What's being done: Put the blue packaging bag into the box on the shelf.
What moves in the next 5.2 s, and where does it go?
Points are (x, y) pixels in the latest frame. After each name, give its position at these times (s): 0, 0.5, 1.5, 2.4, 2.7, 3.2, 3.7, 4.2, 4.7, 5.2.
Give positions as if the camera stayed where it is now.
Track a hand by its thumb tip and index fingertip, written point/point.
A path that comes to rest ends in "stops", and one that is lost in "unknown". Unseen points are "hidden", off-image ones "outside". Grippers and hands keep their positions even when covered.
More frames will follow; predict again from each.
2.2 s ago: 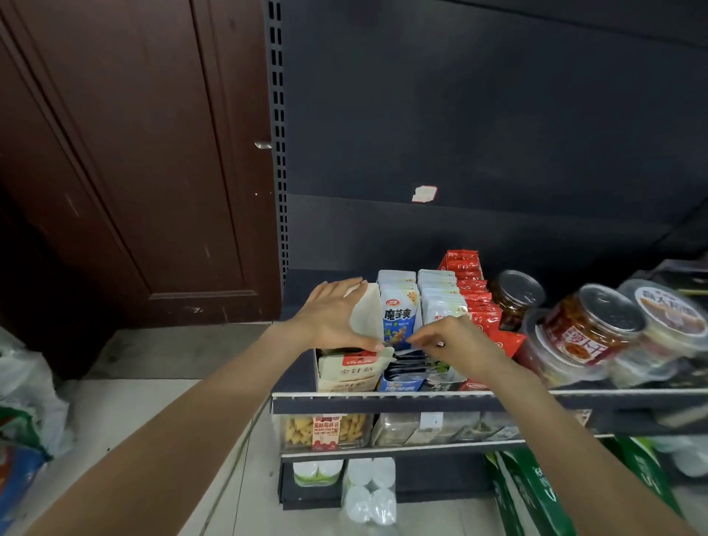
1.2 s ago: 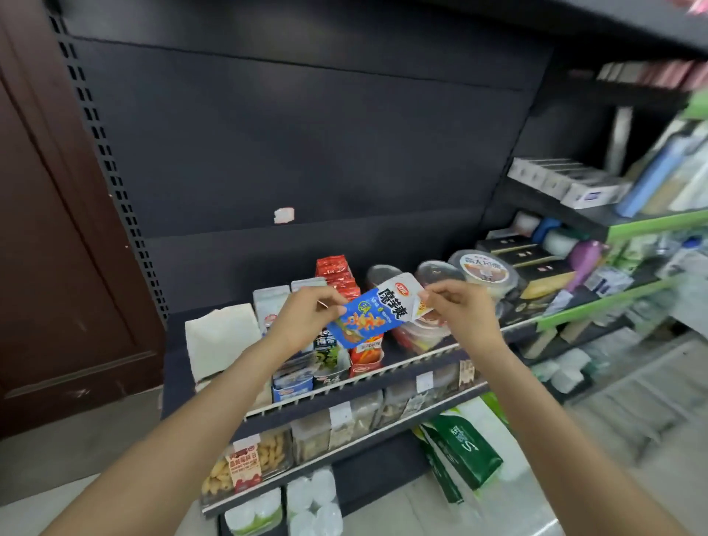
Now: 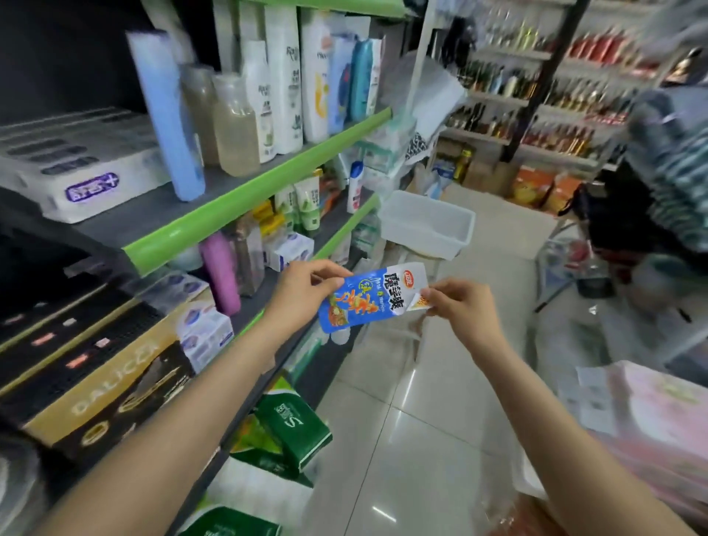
blue snack packet: (374, 296) (434, 206) (427, 208) (428, 210) (432, 194) (441, 193) hidden hidden hidden hidden
left hand: (340, 281)/(351, 276) (413, 200)/(419, 197) (412, 209)/(410, 211) (408, 217)/(403, 217) (404, 208)/(398, 212) (378, 261)/(367, 269) (309, 440)/(294, 459) outside unknown
right hand: (423, 291)/(421, 298) (464, 212)/(465, 212) (444, 222)/(446, 217) (438, 219)/(434, 220) (425, 203)/(419, 206) (387, 244)/(376, 248) (304, 379)/(281, 387) outside unknown

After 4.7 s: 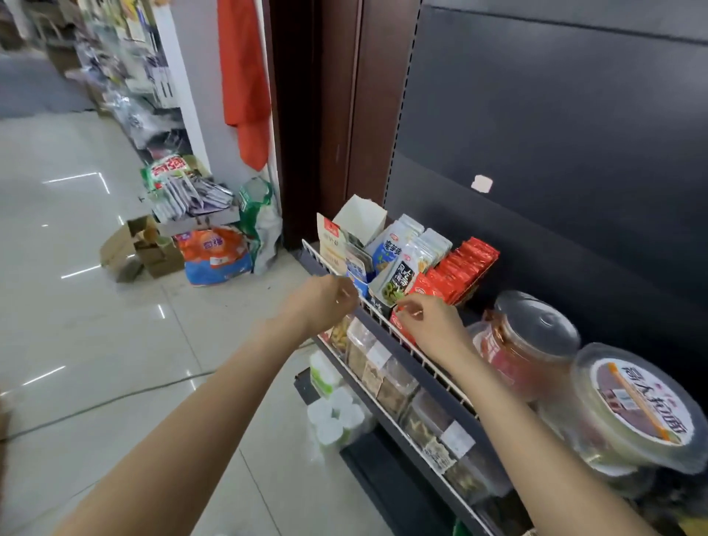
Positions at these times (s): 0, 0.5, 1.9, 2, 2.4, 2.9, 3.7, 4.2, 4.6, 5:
blue snack packet: hidden (351, 245) (347, 214) (344, 203) (351, 182) (350, 174) (357, 187) (385, 199) (379, 227) (383, 247)
left hand: (352, 295)/(353, 296) (324, 229)/(336, 220) (336, 215)/(349, 218) (342, 207)/(358, 207) (348, 166)/(351, 186) (330, 173)/(348, 153) (339, 186)/(352, 185) (361, 208)/(376, 185) (346, 224)/(376, 201) (344, 223)/(376, 201)
right hand: (400, 309)/(394, 299) (361, 247)/(364, 243) (363, 206)/(363, 209) (363, 199)/(359, 199) (358, 182)/(356, 176) (363, 195)/(370, 175) (377, 192)/(375, 177) (406, 194)/(409, 192) (397, 213)/(401, 209) (405, 233)/(403, 228)

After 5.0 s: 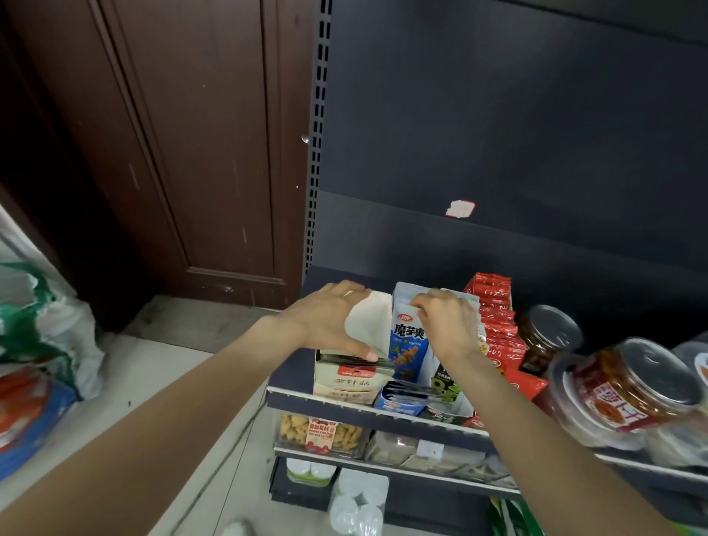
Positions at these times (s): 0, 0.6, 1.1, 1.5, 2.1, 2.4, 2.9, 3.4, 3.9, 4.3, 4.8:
blue snack packet: hidden (412, 376) (423, 379) (469, 353) (525, 352) (527, 357) (503, 358) (458, 345) (410, 349) (409, 347) (419, 360)
left hand: (375, 355)/(373, 288) (368, 358)/(368, 344) (359, 366)/(367, 362) (394, 328)/(395, 310) (436, 328)/(448, 305) (438, 326)/(453, 276) (416, 329)/(416, 291) (396, 363)/(382, 295) (381, 366)/(374, 288) (382, 367)/(380, 293) (373, 362)/(371, 365)
right hand: (430, 311)/(415, 302) (416, 372)/(409, 368) (440, 362)/(425, 352) (518, 324)/(509, 320) (587, 360)/(578, 350) (570, 387)/(588, 344) (570, 382)/(571, 358) (493, 327)/(489, 316) (431, 316)/(418, 309) (428, 328)/(422, 304) (422, 395)/(412, 384)

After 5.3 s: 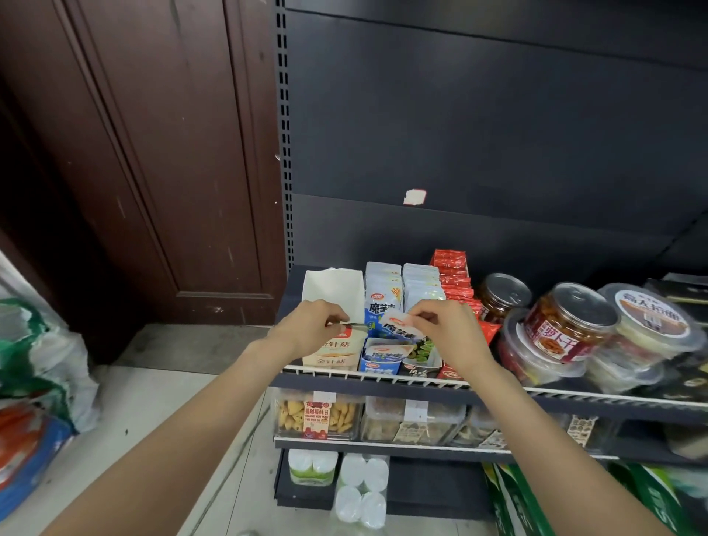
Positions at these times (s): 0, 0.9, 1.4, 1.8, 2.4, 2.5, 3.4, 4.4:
blue snack packet: (396, 326) (409, 271) (405, 271) (392, 276) (408, 277) (404, 288) (385, 293) (383, 318)
left hand: (343, 326)/(348, 318) (367, 277)/(368, 260) (362, 284)/(366, 238) (347, 287)/(355, 268) (354, 325)/(342, 264) (354, 324)/(344, 264) (353, 322)/(343, 262) (357, 324)/(353, 318)
right hand: (406, 318)/(402, 320) (469, 272)/(457, 254) (449, 285)/(456, 250) (445, 276)/(430, 261) (441, 258)/(437, 251) (434, 260)/(429, 254) (392, 254)/(385, 257) (391, 333)/(385, 330)

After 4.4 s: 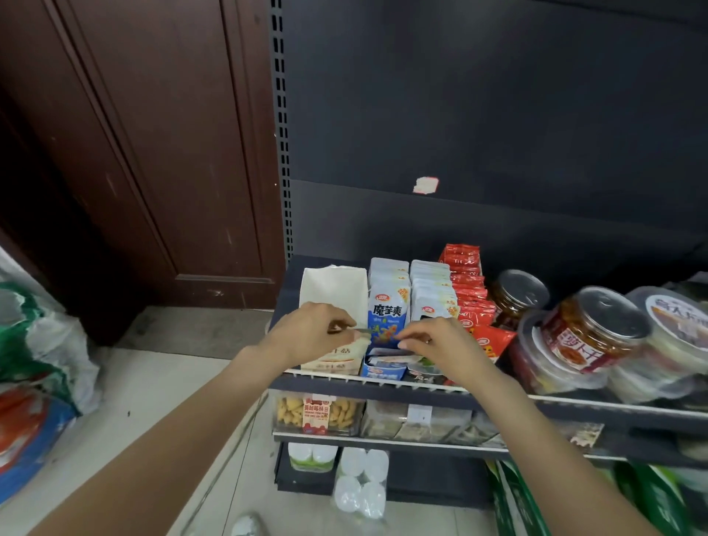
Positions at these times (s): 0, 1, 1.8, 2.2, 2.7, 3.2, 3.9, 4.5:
blue snack packet: (392, 351) (459, 286) (440, 281) (419, 291) (403, 308) (386, 321) stops
blue snack packet: hidden hidden hidden hidden hidden hidden (387, 361) (402, 352)
left hand: (360, 332)/(356, 323) (385, 256)/(401, 284) (380, 277)/(384, 231) (368, 287)/(370, 280) (362, 337)/(345, 265) (362, 334)/(344, 266) (353, 328)/(358, 326) (351, 328)/(358, 323)
right hand: (397, 341)/(390, 337) (523, 277)/(515, 273) (495, 304)/(511, 266) (482, 280)/(472, 271) (425, 280)/(420, 273) (406, 299)/(389, 278) (385, 357)/(381, 345) (414, 332)/(407, 326)

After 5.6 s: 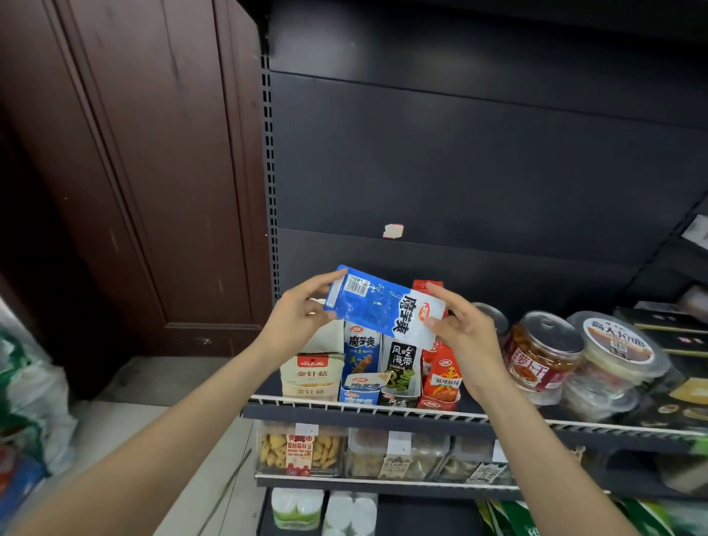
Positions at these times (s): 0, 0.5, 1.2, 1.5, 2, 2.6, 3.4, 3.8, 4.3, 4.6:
blue snack packet: (385, 306) (375, 308) (369, 338) (357, 348) stops
blue snack packet: hidden hidden hidden hidden (360, 376) (372, 359) (393, 318) (382, 323) (382, 340) (364, 354)
left hand: (337, 309)/(345, 269) (330, 317)/(340, 289) (336, 350)/(323, 296) (335, 350)/(323, 295) (336, 350)/(334, 315) (334, 346)/(338, 338) (362, 317)/(362, 280) (346, 327)/(348, 291) (327, 352)/(323, 327) (322, 351)/(323, 348)
right hand: (424, 318)/(427, 286) (423, 318)/(414, 299) (391, 310)/(386, 307) (376, 322)/(363, 316) (361, 345)/(360, 335) (392, 331)/(385, 327) (430, 338)/(426, 310) (430, 332)/(415, 308) (407, 315)/(405, 314) (380, 328)/(380, 331)

